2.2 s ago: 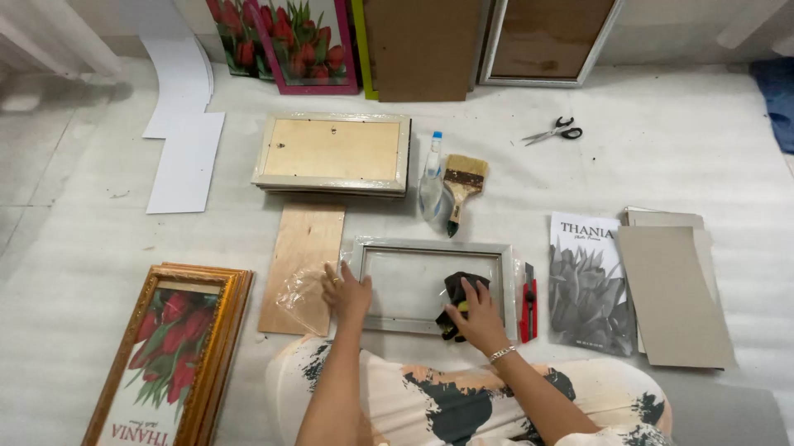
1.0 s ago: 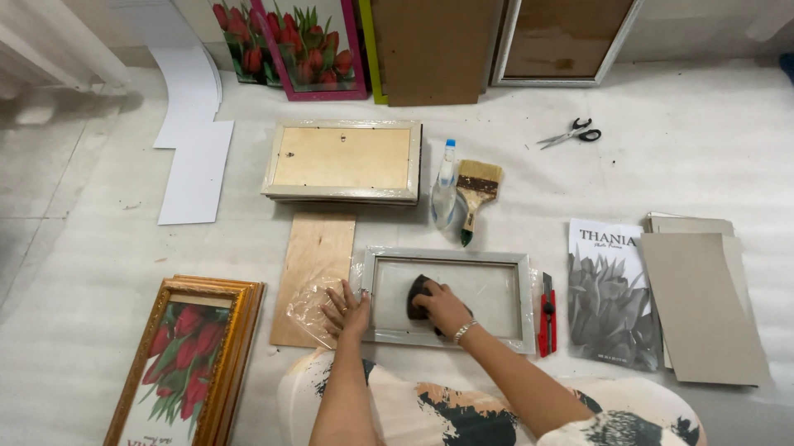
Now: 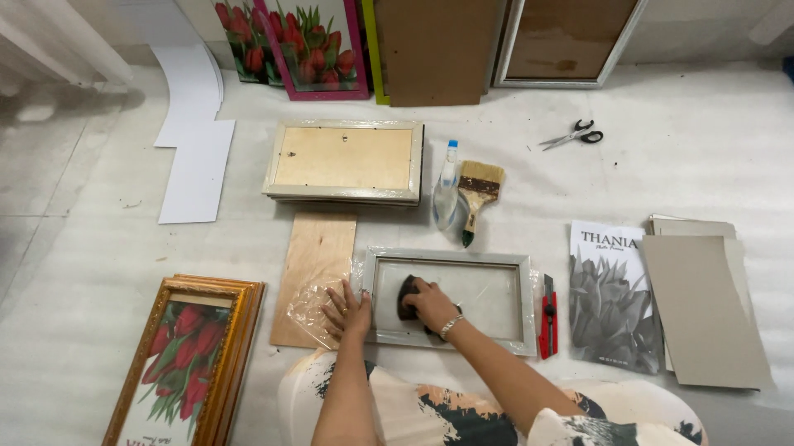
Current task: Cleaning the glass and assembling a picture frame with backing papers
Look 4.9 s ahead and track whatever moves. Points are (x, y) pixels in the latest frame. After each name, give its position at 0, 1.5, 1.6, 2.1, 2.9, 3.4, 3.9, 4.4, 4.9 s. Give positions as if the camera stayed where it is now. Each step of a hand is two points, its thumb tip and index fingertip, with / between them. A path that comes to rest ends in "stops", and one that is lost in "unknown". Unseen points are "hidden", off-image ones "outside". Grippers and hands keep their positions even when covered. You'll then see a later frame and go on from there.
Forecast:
dark cleaning cloth: (418, 301) (418, 286) (440, 292) (468, 293) (395, 305) (399, 306) (441, 280) (475, 276) (493, 284)
right hand: (421, 308)/(408, 304) (425, 297)/(409, 287) (449, 299)/(434, 291) (468, 302)/(460, 285) (406, 322)/(389, 313) (412, 322)/(393, 314) (452, 296)/(434, 284) (487, 291)/(467, 277) (507, 288)/(486, 282)

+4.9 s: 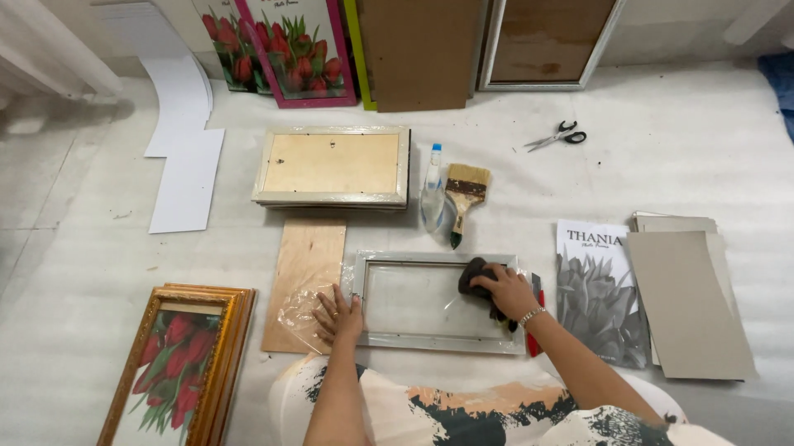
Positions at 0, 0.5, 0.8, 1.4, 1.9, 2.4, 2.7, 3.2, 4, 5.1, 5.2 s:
dark cleaning cloth: (481, 285) (476, 321) (484, 276) (474, 288) (464, 324) (463, 285) (436, 322) (416, 300) (391, 320) (383, 269) (384, 271)
right hand: (495, 288)/(475, 283) (488, 322)/(471, 325) (493, 273)/(479, 271) (481, 291)/(467, 291) (474, 332)/(455, 330) (473, 295)/(453, 288) (444, 330)/(426, 326) (426, 312)/(406, 305) (402, 330)/(382, 327) (392, 275)/(372, 267) (388, 285)/(369, 272)

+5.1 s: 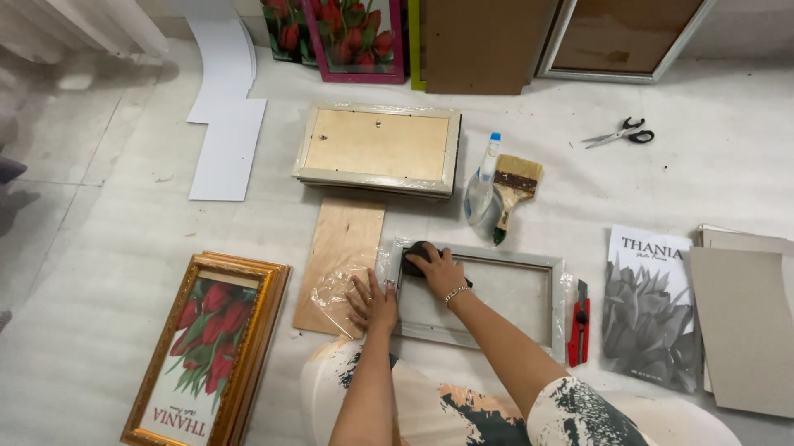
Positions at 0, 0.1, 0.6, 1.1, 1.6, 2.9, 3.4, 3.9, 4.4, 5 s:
dark cleaning cloth: (422, 261) (422, 264) (497, 279) (427, 308) (505, 285) (462, 274) (419, 289) (456, 298) (485, 315) (527, 290)
left hand: (389, 283)/(369, 270) (389, 284)/(369, 271) (388, 286)/(368, 271) (388, 285)/(368, 271) (387, 284)/(367, 272) (387, 285)/(366, 271) (387, 285)/(367, 272) (386, 284)/(367, 271) (384, 286)/(356, 274) (352, 283)/(333, 274)
right hand: (431, 269)/(410, 259) (425, 279)/(407, 263) (505, 300)/(488, 275) (420, 320)/(414, 309) (503, 301)/(491, 287) (463, 286)/(451, 274) (421, 301)/(410, 293) (459, 311)/(446, 302) (487, 331)/(473, 320) (526, 305)/(514, 288)

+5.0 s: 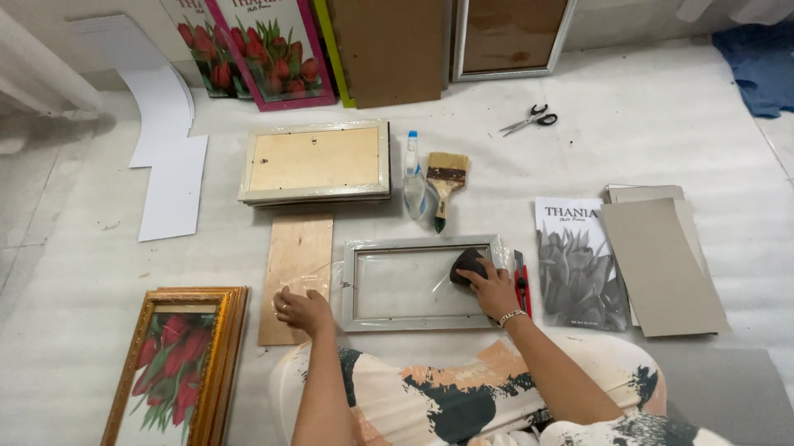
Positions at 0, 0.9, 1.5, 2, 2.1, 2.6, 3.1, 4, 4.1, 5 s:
dark cleaning cloth: (470, 270) (458, 291) (456, 299) (459, 278) (442, 287) (450, 284) (376, 299) (383, 289) (376, 292) (404, 281)
left hand: (309, 294)/(288, 289) (424, 333)/(425, 321) (420, 321)/(421, 317) (421, 323)/(421, 319) (420, 322)/(421, 318) (429, 328)/(426, 322) (449, 352)/(443, 344) (461, 354)/(454, 335) (459, 355)/(451, 338) (455, 361)/(446, 351)
right hand: (472, 284)/(459, 271) (463, 307)/(449, 298) (458, 312)/(449, 304) (451, 291)/(444, 277) (435, 302)/(431, 293) (459, 294)/(443, 290) (380, 307)/(365, 306) (383, 303)/(375, 298) (378, 307)/(367, 302) (406, 295)/(393, 285)

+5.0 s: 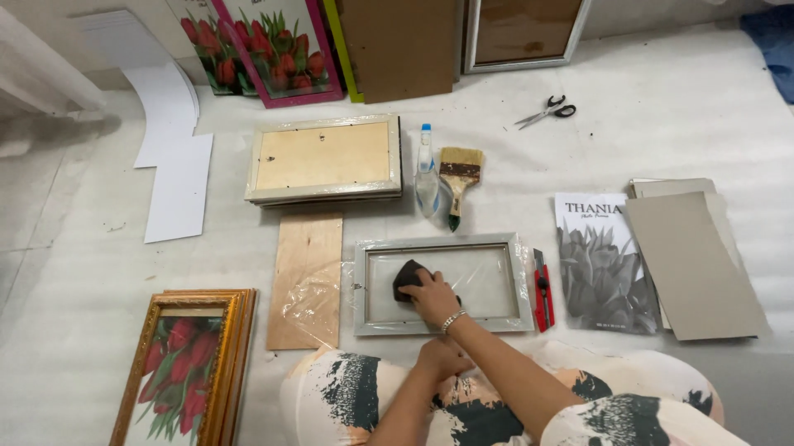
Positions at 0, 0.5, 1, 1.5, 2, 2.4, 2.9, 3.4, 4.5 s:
dark cleaning cloth: (413, 284) (410, 276) (486, 267) (392, 274) (434, 270) (500, 268) (398, 280) (468, 283) (422, 296)
right hand: (415, 299)/(402, 288) (414, 290)/(400, 279) (494, 283)/(475, 267) (395, 296)/(380, 277) (448, 278)/(422, 268) (507, 280)/(492, 257) (383, 290)/(383, 280) (473, 294)/(458, 283) (422, 301)/(411, 298)

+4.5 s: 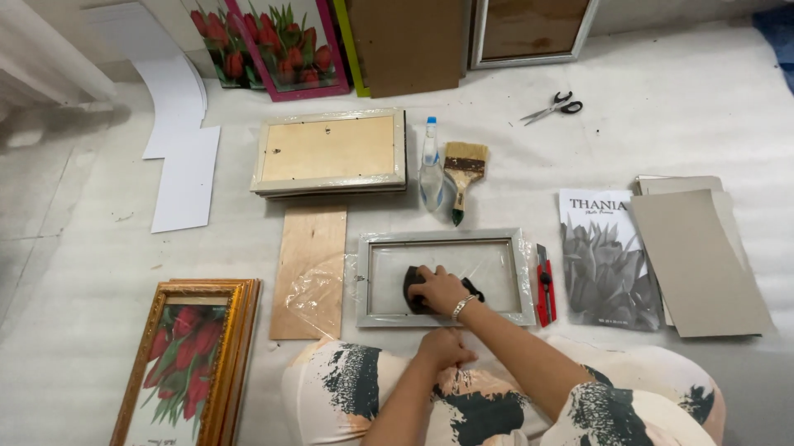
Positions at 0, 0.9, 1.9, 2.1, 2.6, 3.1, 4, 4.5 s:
dark cleaning cloth: (424, 291) (427, 283) (465, 262) (421, 268) (390, 265) (464, 277) (386, 271) (492, 263)
left hand: (474, 356)/(459, 361) (478, 358)/(460, 361) (474, 360)/(457, 359) (475, 358)/(459, 363) (474, 360)/(460, 350) (456, 310)/(456, 303) (403, 288)/(387, 257) (499, 272)/(503, 253)
right hand: (424, 296)/(413, 293) (426, 291)/(414, 285) (461, 278)/(454, 261) (421, 287)/(409, 271) (389, 282)/(377, 267) (457, 283)/(457, 252) (507, 272)/(518, 256) (513, 271)/(518, 251)

